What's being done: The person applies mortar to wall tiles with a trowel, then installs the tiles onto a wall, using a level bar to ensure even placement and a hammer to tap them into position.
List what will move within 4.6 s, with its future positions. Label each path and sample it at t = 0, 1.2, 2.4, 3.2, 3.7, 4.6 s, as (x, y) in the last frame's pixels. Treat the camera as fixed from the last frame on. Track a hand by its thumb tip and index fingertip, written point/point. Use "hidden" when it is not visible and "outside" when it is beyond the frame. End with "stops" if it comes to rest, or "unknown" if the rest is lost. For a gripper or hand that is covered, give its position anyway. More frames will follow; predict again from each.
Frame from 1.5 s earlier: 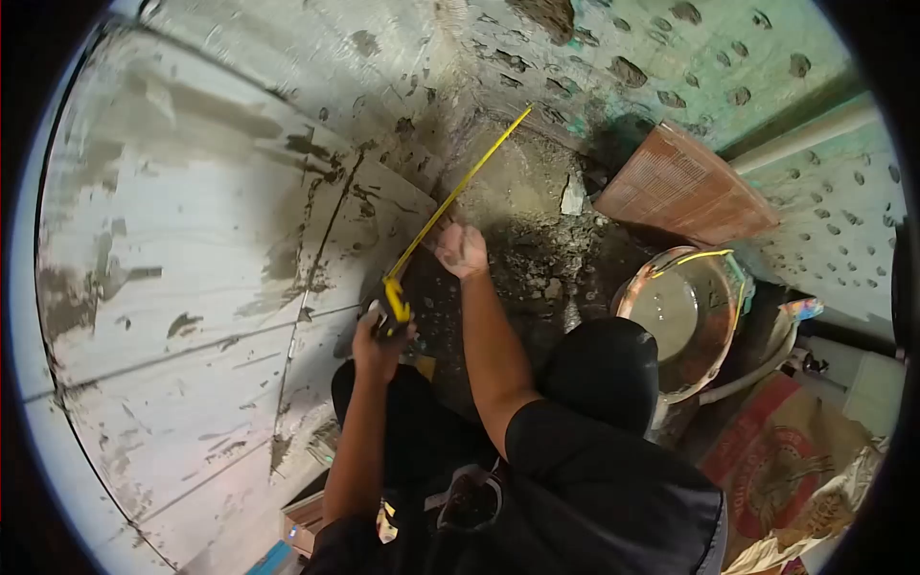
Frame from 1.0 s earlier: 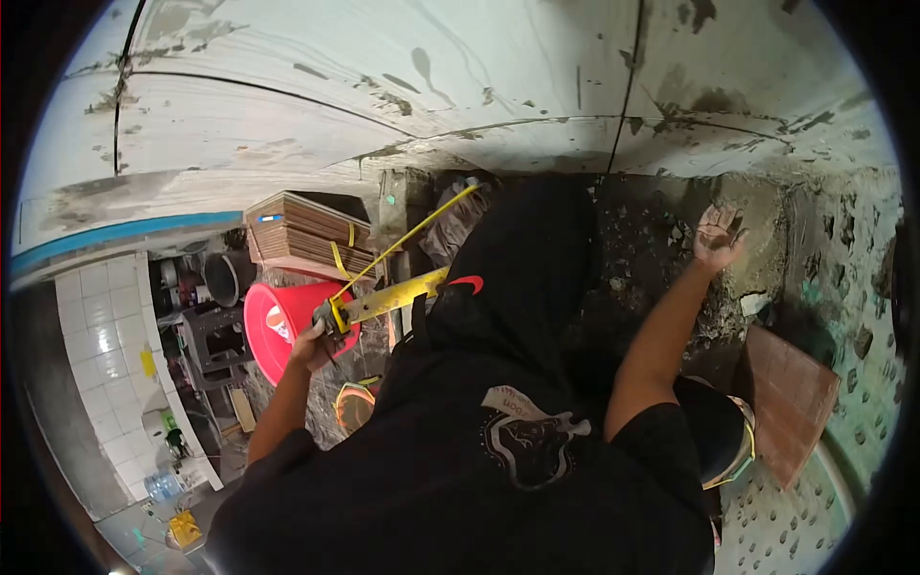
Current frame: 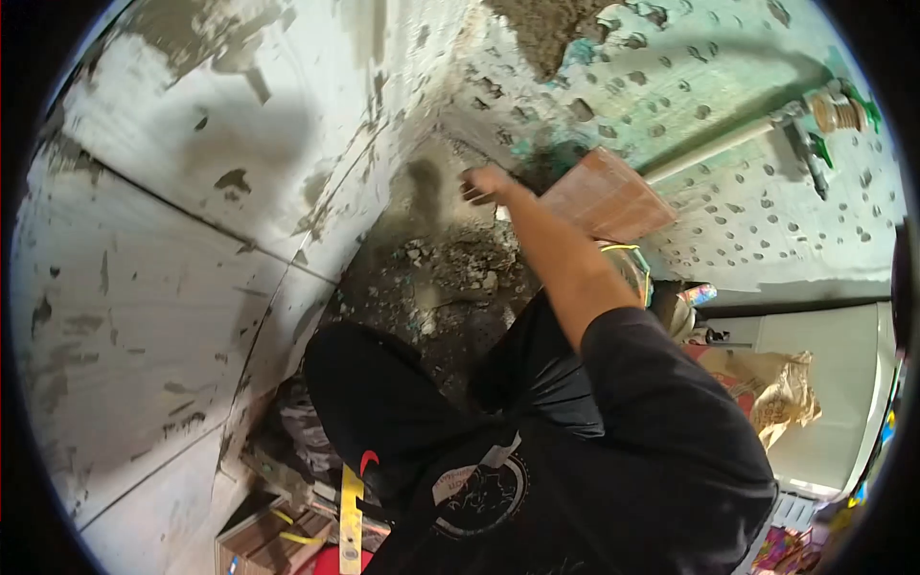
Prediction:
white ceramic tile with brown back: (607, 198) (593, 201) (490, 157) (441, 141) (447, 129) (406, 128)
left hand: (264, 519)/(260, 513) (259, 480)/(256, 476) (248, 538)/(245, 537) (258, 568)/(254, 570) (462, 115)/(449, 91) (445, 93)/(427, 90)
right hand: (460, 175)/(457, 180) (630, 210)/(639, 197) (506, 122)/(522, 120) (450, 100)/(464, 106) (454, 91)/(469, 106) (420, 180)/(407, 191)

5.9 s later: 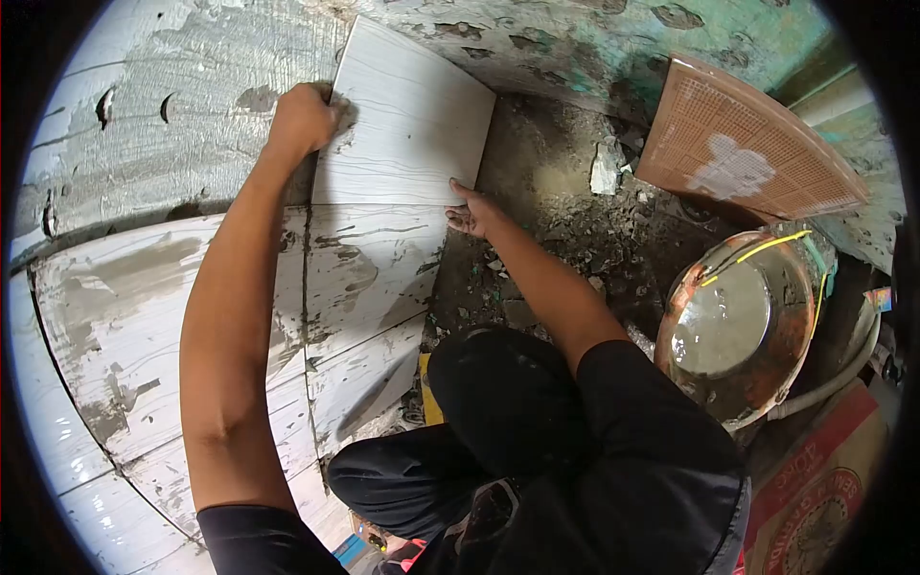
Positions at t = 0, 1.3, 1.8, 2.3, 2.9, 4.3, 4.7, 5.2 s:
white ceramic tile with brown back: (407, 122) (399, 125) (402, 124) (402, 126) (457, 225) (373, 415) (379, 394) (382, 382)
left hand: (347, 103)/(333, 102) (343, 98)/(330, 98) (342, 101)/(330, 100) (345, 103)/(332, 99) (389, 268)/(384, 256) (351, 464)/(345, 456) (345, 442)/(340, 433) (344, 421)/(326, 414)
right hand: (450, 182)/(453, 191) (444, 157)/(466, 158) (446, 162)/(471, 165) (445, 160)/(466, 166) (515, 232)/(513, 239) (441, 337)/(450, 324) (436, 324)/(449, 318) (436, 308)/(462, 307)

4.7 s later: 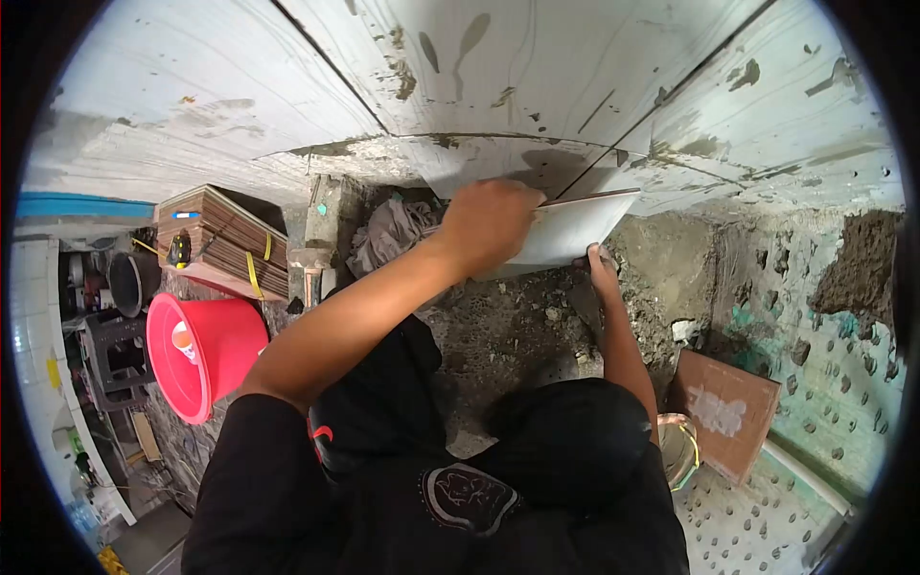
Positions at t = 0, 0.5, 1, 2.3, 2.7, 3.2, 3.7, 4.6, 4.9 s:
white ceramic tile with brown back: (569, 230) (555, 215) (549, 213) (559, 211) stops
hammer with orange and black handle: (309, 279) (309, 279) hidden (219, 283) (578, 265) (716, 296) (715, 260) (704, 237) (703, 245)
left hand: (532, 215)/(534, 200) (551, 203)/(548, 170) (339, 211)/(333, 206) (216, 285)/(204, 272) (554, 317)/(583, 307) (663, 384)/(678, 346) (482, 312)/(493, 290) (487, 292)/(487, 288) (478, 288)/(472, 281)
right hand: (592, 244)/(581, 246) (600, 238)/(583, 250) (603, 242)/(589, 252) (509, 336)/(506, 329) (569, 365)/(564, 311) (707, 302)/(692, 305) (711, 257)/(698, 257) (696, 238)/(683, 246) (700, 244)/(689, 253)

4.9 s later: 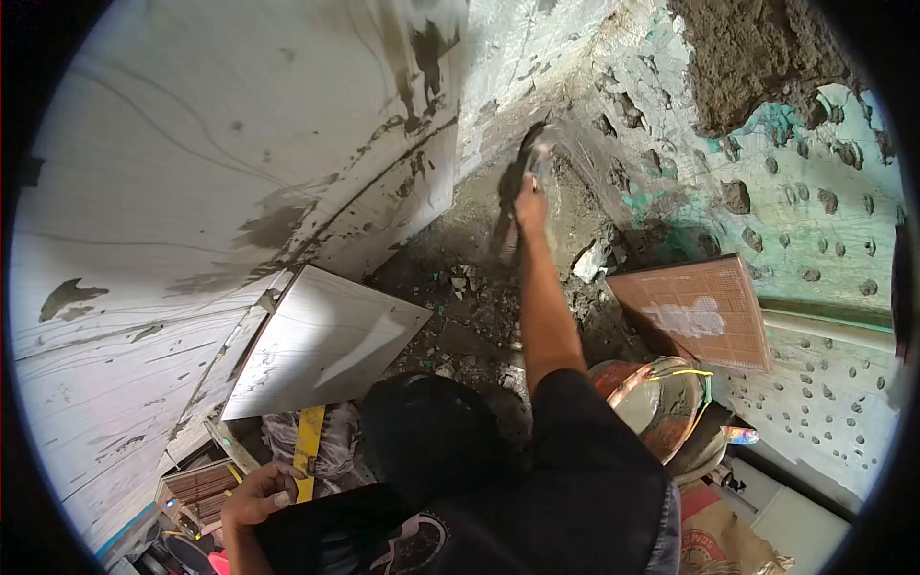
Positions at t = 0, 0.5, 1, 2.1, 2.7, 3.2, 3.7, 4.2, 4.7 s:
hammer with orange and black handle: (535, 170) (551, 169) (552, 159) (537, 179) (550, 166) (533, 185) (521, 191) (538, 175) (565, 174)
left hand: (290, 500)/(298, 478) (282, 490)/(288, 469) (284, 498)/(286, 483) (271, 493)/(279, 484) (272, 504)/(279, 493) (268, 499)/(277, 487) (251, 495)/(266, 485) (243, 491)/(262, 482) (247, 508)/(265, 490)
right hand: (526, 176)/(529, 189) (558, 184)/(575, 180) (556, 181)/(571, 179) (542, 194)/(564, 188) (551, 179)/(569, 187) (540, 198)/(560, 193) (534, 199)/(556, 190) (542, 185)/(565, 185) (555, 182)/(537, 199)

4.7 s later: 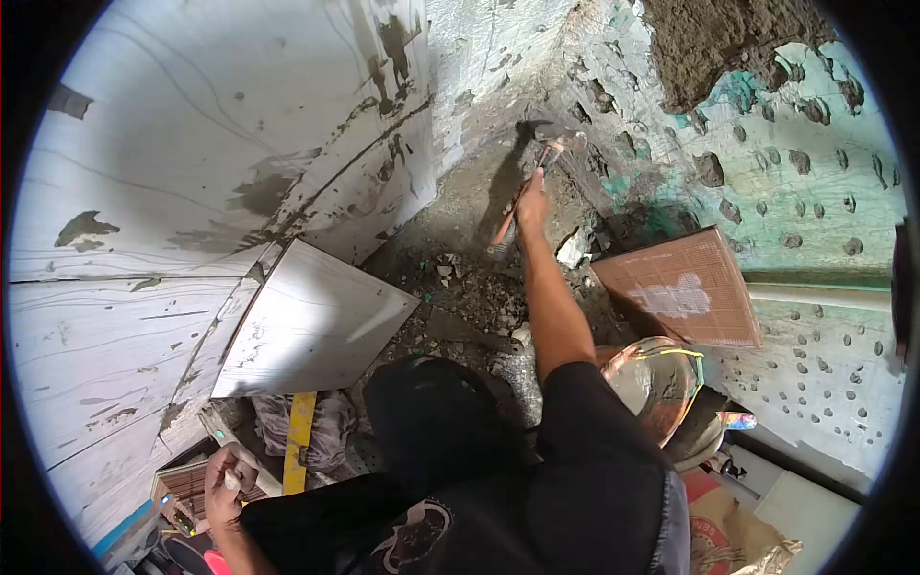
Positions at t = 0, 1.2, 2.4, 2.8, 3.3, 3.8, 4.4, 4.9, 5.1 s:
hammer with orange and black handle: (545, 162) (524, 154) (523, 159) (523, 155) (518, 167) (520, 174) (530, 156) (518, 163) (508, 178)
left hand: (230, 478)/(251, 466) (212, 469)/(235, 463) (198, 477)/(227, 466) (195, 472)/(227, 463) (236, 482)/(236, 479) (246, 489)/(246, 482) (240, 502)/(241, 488) (238, 496)/(241, 482) (249, 496)/(250, 485)
right hand: (535, 170)/(519, 188) (525, 168)/(548, 175) (524, 173)/(546, 182) (523, 165)/(542, 177) (520, 182)/(543, 188) (525, 187)/(547, 192) (527, 165)/(544, 183) (517, 178)/(536, 192) (517, 187)/(543, 191)

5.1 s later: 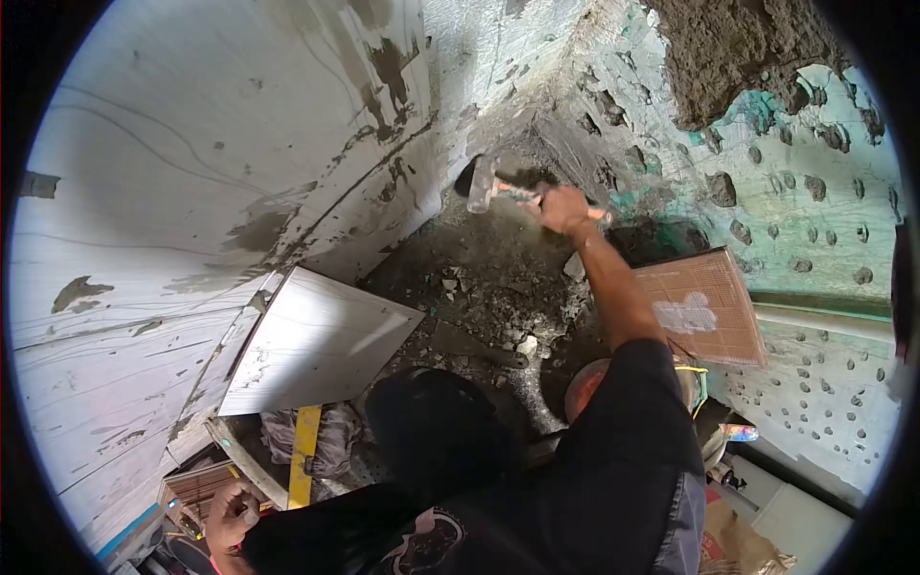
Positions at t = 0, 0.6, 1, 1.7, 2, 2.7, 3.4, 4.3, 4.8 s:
hammer with orange and black handle: (515, 193) (528, 172) (532, 170) (546, 347) (542, 361) stops
dark metal trowel: (463, 344) (463, 344) (463, 344) (463, 344) (463, 344) (540, 146) (529, 137) (531, 145) (504, 157)
left hand: (257, 513)/(258, 500) (250, 511)/(253, 496) (252, 510)/(253, 496) (281, 528)/(277, 501) (281, 532)/(278, 502) (263, 509)/(257, 490) (266, 496)/(260, 479) (270, 494)/(263, 475) (270, 493)/(265, 473)
right hand: (524, 200)/(550, 204) (530, 186)/(552, 198) (530, 184)/(547, 194) (535, 369)/(554, 370) (499, 365)/(506, 348) (560, 165)/(568, 154) (550, 147)/(551, 144) (550, 158)/(552, 153) (527, 166)/(536, 161)

